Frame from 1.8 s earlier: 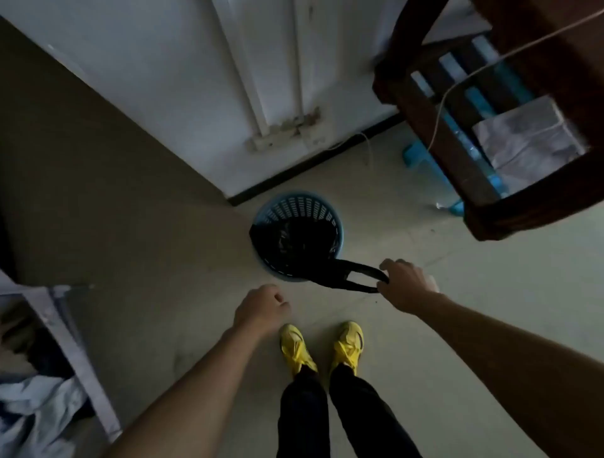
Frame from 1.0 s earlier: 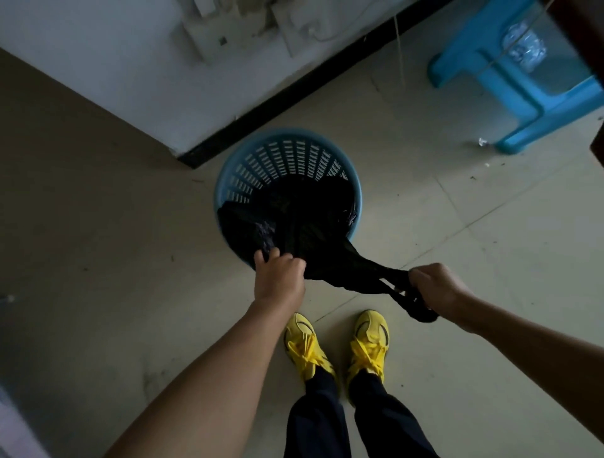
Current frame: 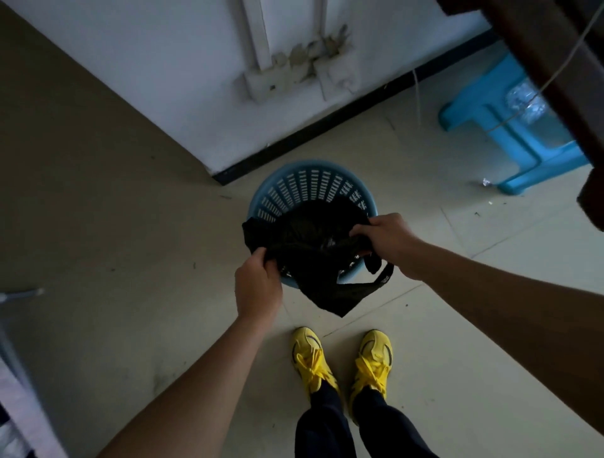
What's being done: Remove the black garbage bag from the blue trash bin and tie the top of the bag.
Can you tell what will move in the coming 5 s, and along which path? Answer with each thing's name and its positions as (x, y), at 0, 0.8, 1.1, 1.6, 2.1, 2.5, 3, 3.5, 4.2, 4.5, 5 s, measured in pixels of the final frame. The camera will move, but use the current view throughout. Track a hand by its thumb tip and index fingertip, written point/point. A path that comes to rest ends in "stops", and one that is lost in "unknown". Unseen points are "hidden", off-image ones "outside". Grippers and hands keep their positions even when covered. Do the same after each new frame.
black garbage bag: (313, 250) (404, 421) outside (484, 439) (446, 401) (450, 383) (441, 406) (452, 395) (435, 400) stops
left hand: (267, 256)/(279, 263) (327, 431)/outside outside (410, 399)/(407, 413) (436, 362)/(434, 353) (421, 354)/(422, 340) (453, 383)/(447, 368) (428, 347)/(439, 358) (440, 351)/(439, 365) (452, 370)/(454, 357) (453, 381)/(454, 373)
right hand: (351, 230)/(356, 239) (594, 449)/(558, 448) outside (570, 426)/(569, 427) outside/(579, 375) (550, 439)/(558, 382) (477, 388)/(477, 387) (535, 398)/(508, 376) (508, 377)/(502, 386) (475, 377)/(473, 379) (499, 379)/(489, 371)

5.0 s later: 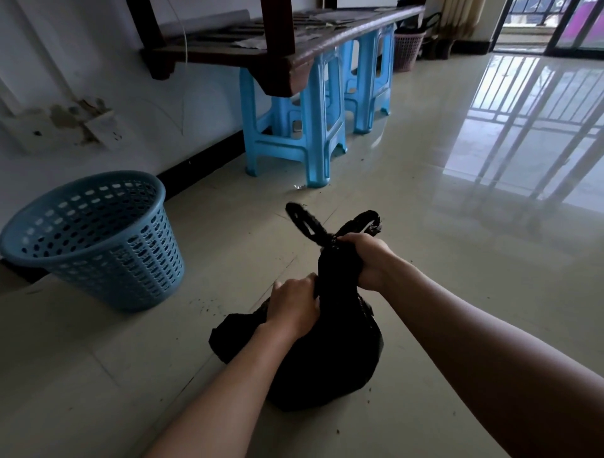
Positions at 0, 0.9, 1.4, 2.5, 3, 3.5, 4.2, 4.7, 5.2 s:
black garbage bag: (326, 345) (320, 336) (316, 337) (309, 343) (307, 316) (307, 357) (313, 341) stops
left hand: (315, 291)/(315, 286) (325, 285)/(308, 284) (292, 253)/(291, 256) (258, 281)/(263, 296) (242, 263)/(254, 276) (287, 227)/(287, 222) (275, 262)/(272, 265) (301, 307)/(307, 294) (312, 304)/(313, 302)
right hand: (335, 242)/(328, 247) (341, 247)/(345, 242) (340, 225)/(325, 243) (329, 283)/(338, 300) (334, 229)/(322, 240) (283, 298)/(312, 308) (326, 283)/(327, 289) (322, 275)/(319, 284) (337, 278)/(338, 276)

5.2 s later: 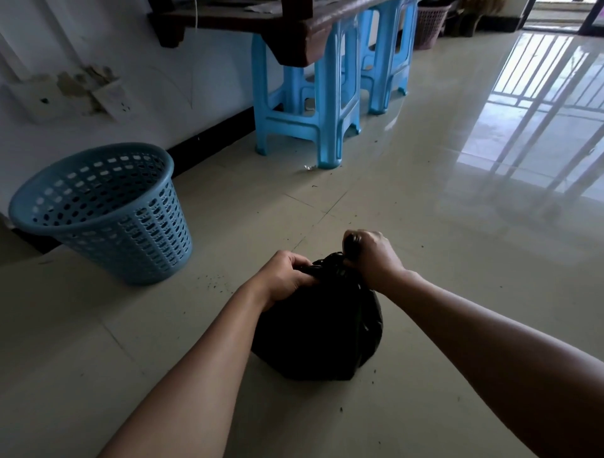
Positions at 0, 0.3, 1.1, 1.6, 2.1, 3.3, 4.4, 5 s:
black garbage bag: (319, 323) (318, 335) (328, 343) (330, 344) (325, 337) (320, 342) stops
left hand: (320, 283)/(322, 281) (317, 299)/(317, 297) (338, 285)/(335, 281) (346, 293)/(341, 292) (317, 240)/(340, 262) (331, 295)/(329, 288) (318, 285)/(323, 284) (325, 290)/(325, 293)
right hand: (347, 259)/(349, 256) (352, 273)/(348, 274) (349, 275)/(351, 287) (355, 253)/(338, 268) (346, 273)/(344, 289) (338, 280)/(344, 280) (348, 289)/(342, 289) (351, 272)/(345, 276)

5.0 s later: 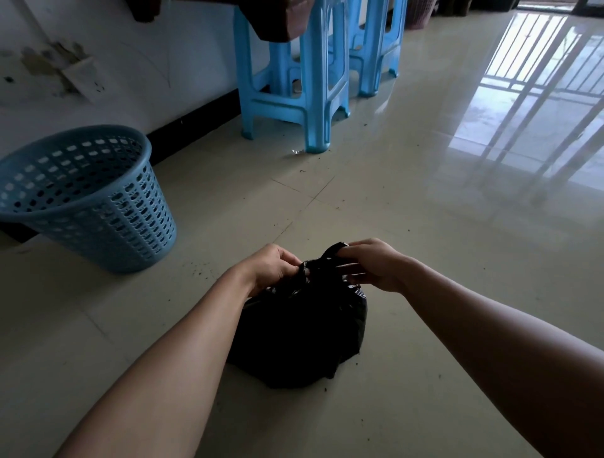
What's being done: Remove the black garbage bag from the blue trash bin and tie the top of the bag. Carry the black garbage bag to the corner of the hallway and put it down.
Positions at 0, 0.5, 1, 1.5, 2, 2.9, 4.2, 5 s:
black garbage bag: (302, 329) (306, 321) (317, 327) (311, 288) hidden hidden hidden hidden
left hand: (308, 274)/(308, 276) (302, 269)/(303, 271) (270, 249)/(272, 242) (234, 321)/(239, 322) unknown
right hand: (334, 256)/(328, 260) (378, 216)/(373, 215) (349, 200)/(349, 201) (354, 242)/(358, 247) unknown

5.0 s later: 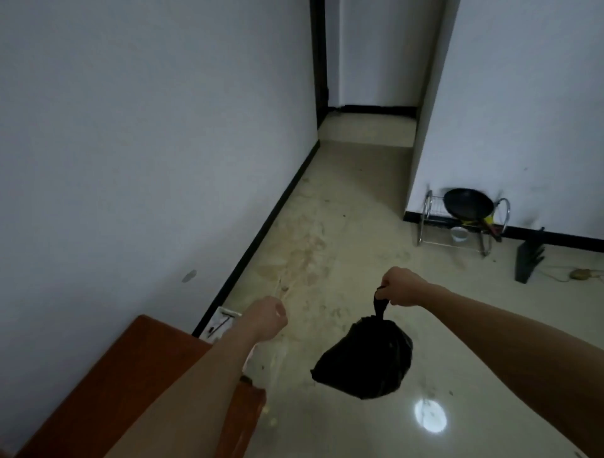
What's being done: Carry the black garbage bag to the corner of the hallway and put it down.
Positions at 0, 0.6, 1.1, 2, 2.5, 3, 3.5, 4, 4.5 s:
black garbage bag: (368, 359) (349, 176) (359, 127) (347, 75) (343, 78) (328, 89) (321, 117) (329, 118) (329, 118)
left hand: (283, 318)/(280, 318) (304, 160)/(302, 163) (325, 115)/(324, 119) (325, 78)/(324, 82) (326, 82)/(325, 85) (321, 94)/(320, 96) (321, 118)/(321, 120) (325, 119)/(325, 121) (325, 94)/(323, 97)
right hand: (378, 295)/(390, 300) (371, 153)/(377, 158) (368, 116)/(372, 115) (355, 72)/(357, 71) (342, 78)/(345, 77) (329, 90)/(331, 89) (324, 115)/(324, 118) (330, 119)/(331, 121) (321, 95)/(322, 97)

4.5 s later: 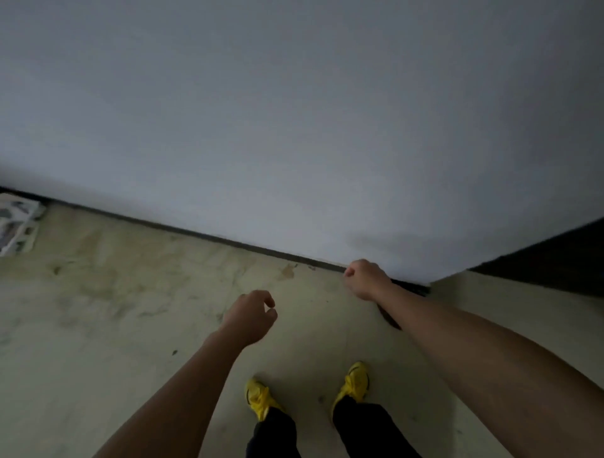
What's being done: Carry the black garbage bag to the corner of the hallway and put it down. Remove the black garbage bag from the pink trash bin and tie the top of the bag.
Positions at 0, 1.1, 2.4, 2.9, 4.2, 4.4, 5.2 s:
left hand: (275, 307)/(273, 303) outside unknown
right hand: (348, 278)/(347, 283) outside unknown

